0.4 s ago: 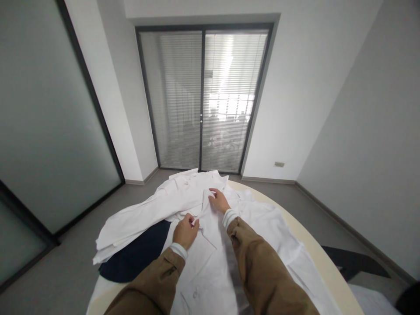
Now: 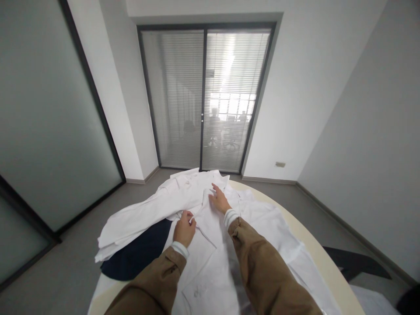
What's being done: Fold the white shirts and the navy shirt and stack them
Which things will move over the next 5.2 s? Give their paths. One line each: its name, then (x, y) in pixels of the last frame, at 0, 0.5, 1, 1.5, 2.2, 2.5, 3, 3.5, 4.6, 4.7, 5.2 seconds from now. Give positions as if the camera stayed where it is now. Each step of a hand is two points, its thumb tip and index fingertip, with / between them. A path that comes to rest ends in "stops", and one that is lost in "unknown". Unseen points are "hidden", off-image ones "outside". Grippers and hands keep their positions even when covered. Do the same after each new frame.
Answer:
white button-up shirt: (224, 255) (237, 279) (244, 295) (238, 293) (237, 289) (236, 284) (245, 285) (247, 290) (248, 288) (247, 286) (243, 260)
left hand: (193, 220)/(193, 217) (193, 250)/(186, 244) outside (189, 240)/(184, 242) (205, 224)/(205, 221) (222, 231)/(220, 230) (230, 269)/(223, 255) (234, 288)/(235, 276) outside outside outside/(265, 309)
right hand: (211, 196)/(212, 184) (219, 242)/(221, 224) (222, 243)/(222, 227) (209, 255)/(209, 233) (215, 248)/(211, 232) unknown

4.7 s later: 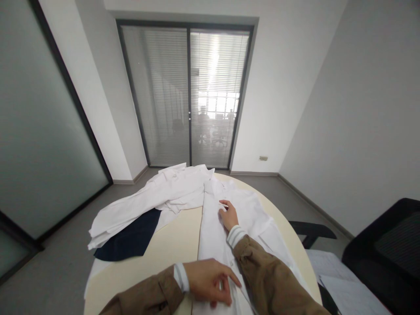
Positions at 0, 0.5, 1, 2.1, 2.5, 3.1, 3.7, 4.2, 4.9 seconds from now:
white button-up shirt: (224, 249) (222, 232) (220, 226) (235, 239) (240, 248) (241, 246) (230, 244) (221, 239) (219, 231)
left hand: (231, 309)/(240, 286) (228, 297)/(236, 260) (224, 275)/(235, 268) (218, 254)/(223, 238) (220, 271)/(226, 245) (218, 298)/(228, 259) (208, 282)/(217, 261) (224, 295)/(244, 270) (228, 289)/(221, 286)
right hand: (221, 210)/(220, 202) (213, 194)/(219, 187) (217, 185)/(216, 183) (243, 201)/(247, 196) (260, 213)/(266, 219) (254, 207)/(257, 208) (226, 217)/(227, 204) (228, 225)/(220, 214) (250, 198)/(247, 196)

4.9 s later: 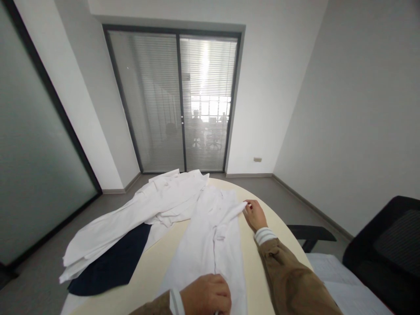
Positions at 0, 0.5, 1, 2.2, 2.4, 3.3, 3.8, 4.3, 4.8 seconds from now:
white button-up shirt: (215, 245) (214, 238) (213, 239) (210, 253) (208, 253) (216, 250) (216, 253) (217, 252) (219, 248)
right hand: (246, 205)/(244, 203) (233, 193)/(232, 191) (230, 195)/(229, 193) (218, 222)/(220, 225) (215, 221)/(218, 222) (221, 221)/(227, 211) (229, 215)/(228, 212) (225, 227)/(225, 214) (216, 231)/(223, 215)

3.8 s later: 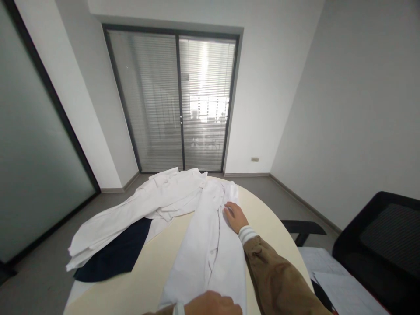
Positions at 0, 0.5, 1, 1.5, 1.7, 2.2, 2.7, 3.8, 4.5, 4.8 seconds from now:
white button-up shirt: (213, 243) (214, 243) (216, 239) (216, 236) (216, 235) (219, 232) (218, 230) (220, 225) (211, 248) (211, 255)
left hand: outside outside (214, 298)/(216, 251) (213, 296)/(222, 259) (214, 286)/(215, 271) (210, 279)/(223, 252) (217, 281)/(221, 251) (219, 267)/(225, 240) (192, 254)/(201, 242) (194, 240)/(200, 225)
right hand: (226, 209)/(225, 206) (222, 220)/(222, 209) (214, 224)/(221, 209) (225, 217)/(222, 209) (224, 218)/(222, 217) (237, 200)/(240, 192) (228, 199)/(235, 190) (219, 186)/(217, 187) (212, 229)/(208, 228) (210, 250)/(207, 250)

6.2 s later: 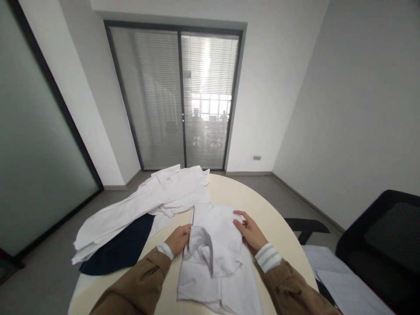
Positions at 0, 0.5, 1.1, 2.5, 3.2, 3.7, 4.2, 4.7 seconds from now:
white button-up shirt: (217, 251) (220, 255) (218, 258) (220, 234) (217, 231) (217, 234) (217, 228) (216, 226)
left hand: (195, 233)/(195, 242) (195, 263)/(201, 222) (198, 248)/(199, 224) (197, 221)/(201, 218) (199, 235)/(195, 215) (197, 241)/(200, 222) (202, 235)/(206, 224) (205, 239)/(200, 214)
right hand: (234, 221)/(233, 214) (235, 221)/(232, 214) (238, 238)/(229, 223) (238, 208)/(238, 197) (229, 222)/(237, 213) (230, 236)/(227, 220) (231, 226)/(235, 214) (231, 241)/(234, 207)

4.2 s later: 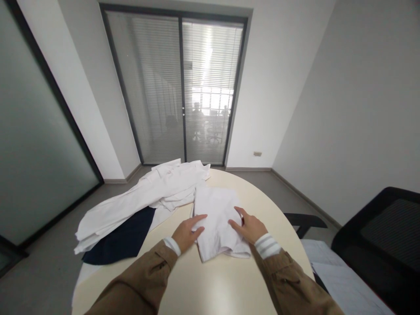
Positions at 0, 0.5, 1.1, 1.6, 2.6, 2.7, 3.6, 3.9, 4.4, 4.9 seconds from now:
white button-up shirt: (218, 221) (217, 220) (217, 220) (217, 220) (217, 219) (217, 220) (217, 221) (216, 222) (217, 230) (216, 242)
left hand: (203, 228)/(207, 217) (205, 232)/(200, 208) (202, 224)/(200, 211) (198, 217)/(197, 214) (202, 234)/(207, 233) (202, 238)/(208, 234) (216, 252)/(214, 251) (212, 247)/(214, 245) (210, 266)/(211, 261) (189, 205)/(193, 197)
right hand: (232, 220)/(235, 208) (231, 234)/(235, 201) (236, 229)/(231, 217) (240, 220)/(235, 217) (232, 240)/(224, 232) (231, 243)/(223, 234) (226, 253)/(220, 246) (225, 253)/(219, 245) (228, 229)/(227, 230) (238, 206)/(235, 198)

